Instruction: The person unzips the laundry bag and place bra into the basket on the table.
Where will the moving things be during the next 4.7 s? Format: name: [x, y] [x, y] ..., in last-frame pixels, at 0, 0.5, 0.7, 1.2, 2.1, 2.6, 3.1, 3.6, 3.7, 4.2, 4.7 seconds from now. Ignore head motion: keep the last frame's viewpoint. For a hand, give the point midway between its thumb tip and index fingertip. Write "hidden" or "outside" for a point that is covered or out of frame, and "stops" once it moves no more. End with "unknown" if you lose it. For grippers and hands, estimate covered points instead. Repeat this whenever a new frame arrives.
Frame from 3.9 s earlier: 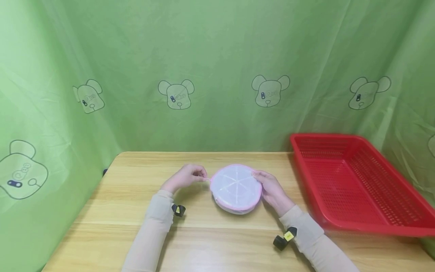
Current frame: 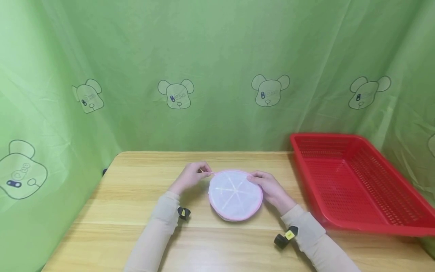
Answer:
left hand: [222, 173] [220, 173] [220, 174] [219, 174] [217, 177] [217, 178] [216, 180] [216, 182] [216, 181] [218, 179] [219, 177]

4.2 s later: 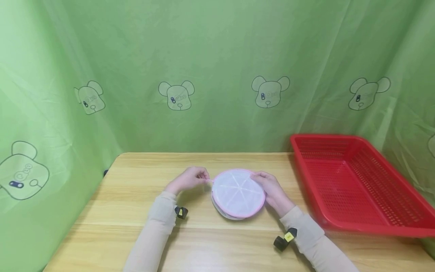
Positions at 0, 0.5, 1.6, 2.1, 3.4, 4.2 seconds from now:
left hand: [219, 180] [220, 178] [232, 174] [248, 195] [246, 201] [246, 202]
right hand: [260, 175] [260, 174] [268, 173] [271, 180] [268, 186] [265, 190]

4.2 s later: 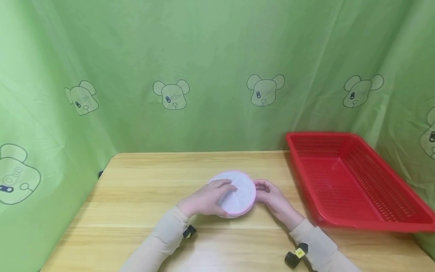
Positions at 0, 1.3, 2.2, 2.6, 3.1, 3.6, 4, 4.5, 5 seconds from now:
left hand: [243, 201] [251, 200] [251, 197] [249, 196] [247, 197] [248, 197] [248, 195] [246, 190] [244, 185]

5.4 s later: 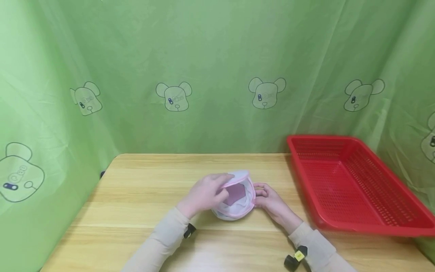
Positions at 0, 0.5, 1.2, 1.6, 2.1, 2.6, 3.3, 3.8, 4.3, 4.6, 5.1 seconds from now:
round white mesh laundry bag with pink trim: [232, 195] [230, 194] [229, 192] [227, 191] [227, 190] [225, 190] [224, 190] [222, 191] stops
left hand: [241, 182] [237, 176] [225, 166] [218, 160] [211, 159] [204, 160] [194, 164] [187, 166] [181, 170] [178, 171] [175, 175]

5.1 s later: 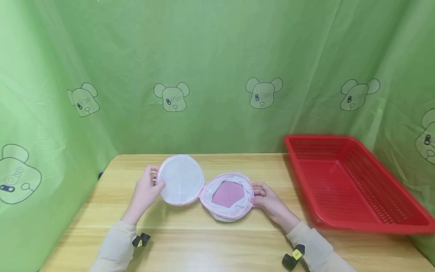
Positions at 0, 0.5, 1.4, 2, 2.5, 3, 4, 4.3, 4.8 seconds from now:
left hand: [173, 176] [172, 179] [173, 186] [173, 193] [173, 195] [170, 193] [182, 180] [192, 180] [209, 187]

